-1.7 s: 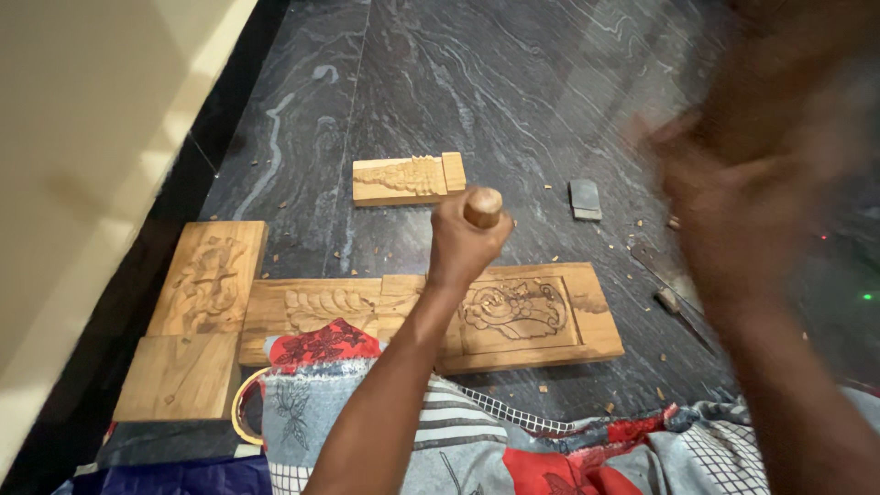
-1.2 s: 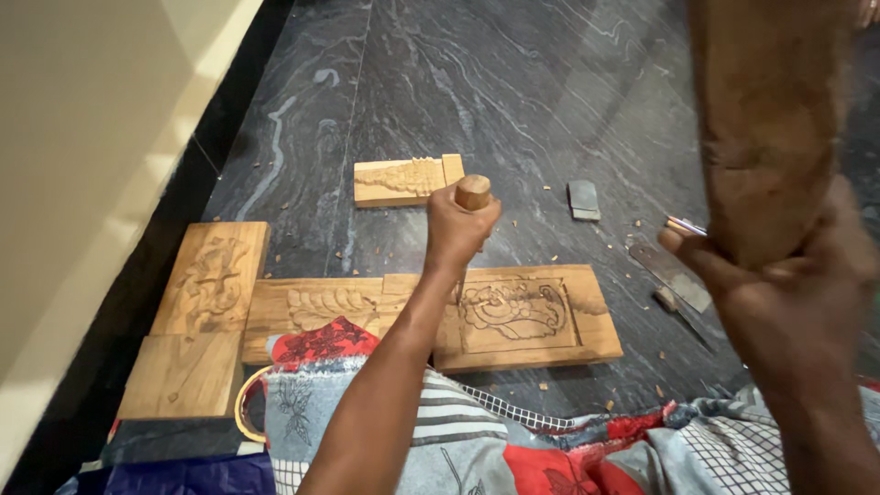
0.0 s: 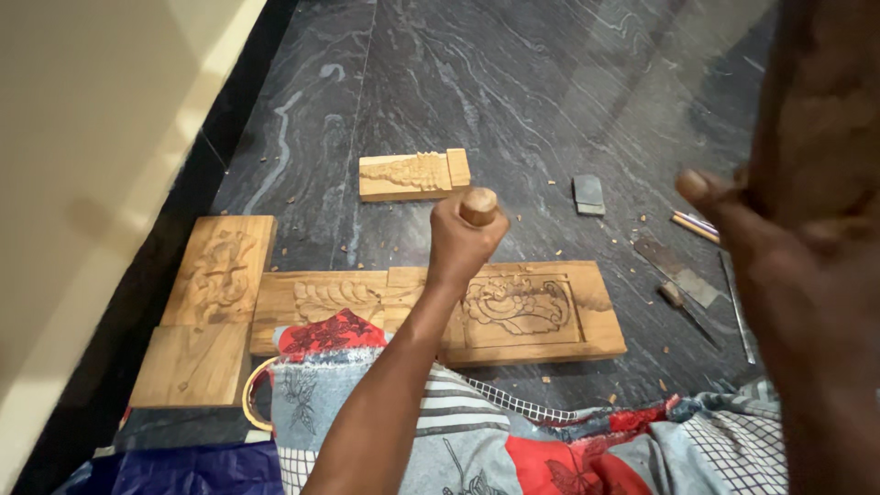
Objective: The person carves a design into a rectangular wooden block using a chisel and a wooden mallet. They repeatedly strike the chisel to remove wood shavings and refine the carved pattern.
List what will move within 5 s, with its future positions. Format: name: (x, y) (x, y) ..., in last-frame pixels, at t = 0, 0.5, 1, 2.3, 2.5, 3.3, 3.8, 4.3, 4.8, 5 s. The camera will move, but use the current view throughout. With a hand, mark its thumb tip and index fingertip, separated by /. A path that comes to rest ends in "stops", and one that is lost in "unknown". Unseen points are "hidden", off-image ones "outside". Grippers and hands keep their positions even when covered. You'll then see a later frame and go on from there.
wooden-handled chisel: (474, 223) (467, 216) (485, 234) (479, 244) (483, 251) (486, 265) (485, 262) (449, 248) (459, 250) (483, 252)
wooden mallet: (825, 131) (666, 154) (553, 138) (754, 157) (723, 151) (836, 168) (563, 170) (790, 205) (807, 209) (868, 207)
left hand: (498, 211)/(493, 218) (492, 205)/(487, 211) (513, 233)/(504, 234) (505, 234)/(498, 239) (510, 245)/(503, 249) (510, 266)/(505, 270) (514, 262)/(508, 267) (475, 228)/(474, 227) (487, 232)/(484, 238) (509, 244)/(503, 248)
right hand: (682, 205)/(758, 195) (647, 261)/(709, 227) (595, 237)/(615, 194) (680, 255)/(768, 214) (637, 241)/(725, 199) (692, 240)/(791, 210) (602, 260)/(626, 234) (695, 300)/(793, 278) (696, 301)/(803, 279) (728, 275)/(785, 273)

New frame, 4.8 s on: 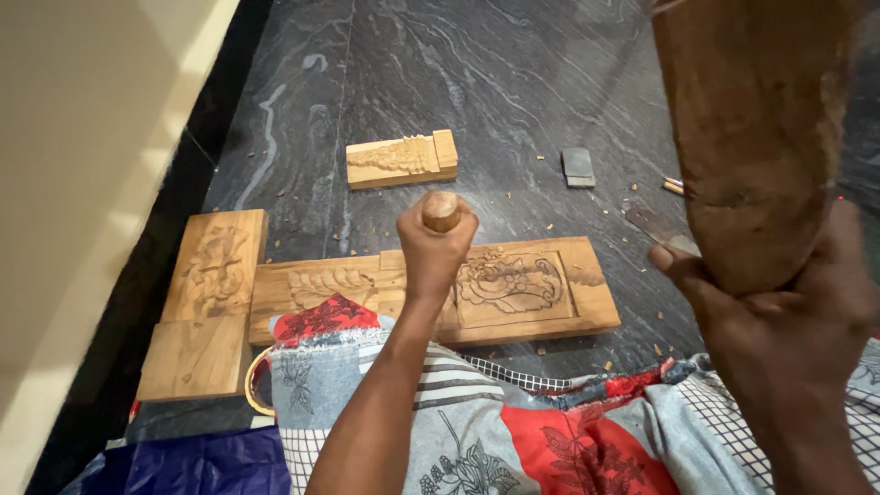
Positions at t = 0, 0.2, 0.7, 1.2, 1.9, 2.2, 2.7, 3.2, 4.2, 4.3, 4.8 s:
wooden-handled chisel: (443, 226) (466, 226) (462, 223) (477, 239) (467, 235) (477, 262) (468, 252) (476, 204) (545, 292) (542, 293) (534, 291)
wooden mallet: (756, 151) (815, 145) (712, 133) (588, 94) (788, 107) (533, 220) (754, 138) (729, 247) (761, 272) (792, 297) (638, 272)
left hand: (469, 207)/(466, 212) (491, 216)/(485, 221) (487, 209)/(482, 216) (504, 235)/(498, 239) (495, 227)/(491, 232) (501, 252)/(499, 250) (497, 248)/(495, 251) (521, 197)/(497, 178) (594, 275)/(569, 271) (592, 276)/(568, 274) (581, 269)/(559, 273)
right hand: (660, 250)/(756, 219) (691, 224)/(745, 217) (617, 229)/(667, 203) (584, 193)/(613, 170) (667, 188)/(743, 148) (592, 276)/(596, 213) (655, 217)/(723, 175) (667, 323)/(724, 285) (695, 336)/(740, 318) (691, 336)/(736, 315) (644, 345)/(680, 314)

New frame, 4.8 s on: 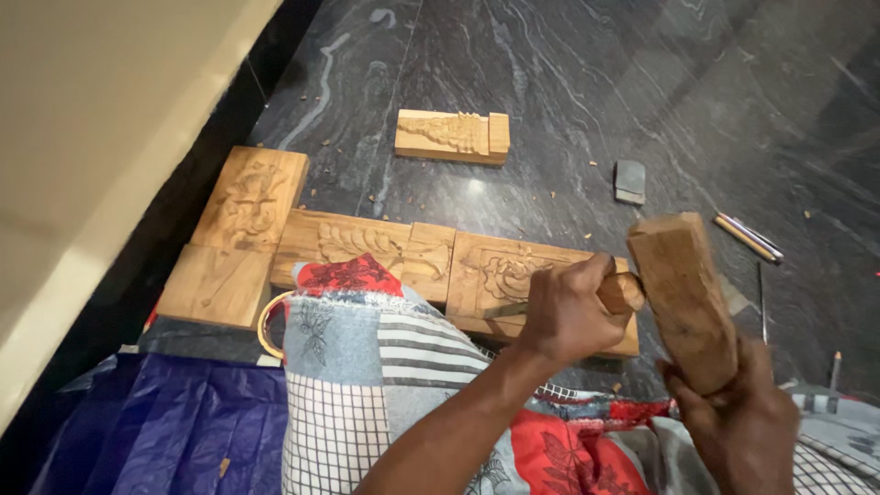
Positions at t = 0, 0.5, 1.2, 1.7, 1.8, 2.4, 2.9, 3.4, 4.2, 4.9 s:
wooden-handled chisel: (577, 300) (575, 305) (574, 306) (555, 291) (592, 301) (579, 301) (623, 330) (604, 263) (592, 260) (590, 259)
wooden mallet: (685, 302) (709, 312) (678, 314) (748, 308) (799, 309) (636, 299) (569, 264) (683, 255) (803, 269) (797, 265)
wooden block with framed carving: (520, 286) (520, 286) (520, 286) (520, 286) (520, 286) (520, 286) (541, 274) (532, 264) stops
left hand: (633, 288)/(609, 288) (627, 299)/(608, 290) (618, 302)/(606, 291) (610, 287)/(590, 277) (636, 296)/(620, 289) (633, 305)/(617, 285) (662, 349)/(653, 315) (655, 261)/(644, 251) (642, 262)/(624, 243) (639, 254)/(621, 242)
right hand: (675, 379)/(722, 355) (672, 379)/(711, 360) (684, 362)/(726, 351) (677, 365)/(722, 350) (702, 362)/(759, 345) (605, 355)/(626, 343) (570, 332)/(584, 311) (652, 320)/(674, 313) (736, 311)/(755, 318) (726, 311)/(747, 318)

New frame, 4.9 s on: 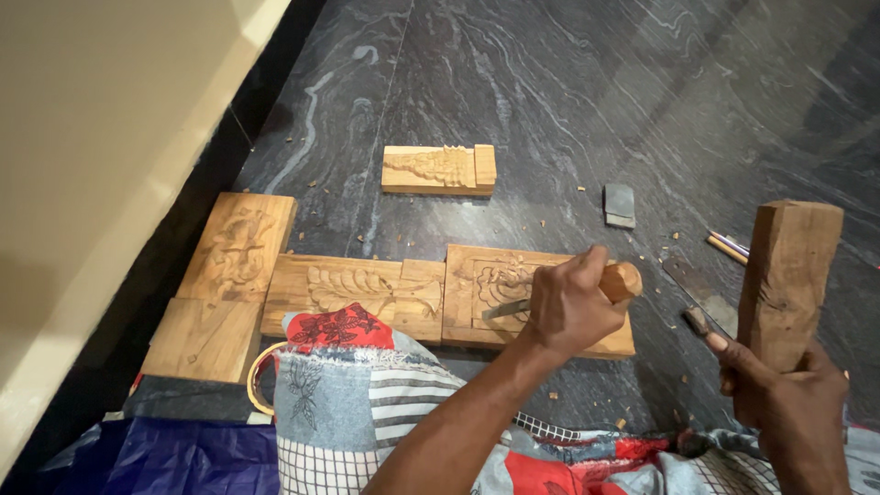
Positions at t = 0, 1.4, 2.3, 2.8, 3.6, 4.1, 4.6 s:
wooden-handled chisel: (575, 294) (560, 290) (572, 289) (560, 277) (554, 279) (577, 284) (572, 284)
wooden mallet: (788, 292) (839, 321) (804, 290) (830, 313) (731, 250) (777, 278) (772, 284)
left hand: (624, 287)/(605, 276) (610, 281)/(590, 268) (621, 277)/(604, 273) (607, 270)/(589, 255) (607, 268)/(587, 259) (620, 277)/(603, 278) (613, 271)/(606, 272)
right hand: (718, 341)/(741, 347) (769, 301)/(772, 320) (705, 335)/(732, 346) (728, 339)/(758, 337) (673, 320)/(708, 305) (686, 337)/(739, 331) (688, 340)/(734, 329)

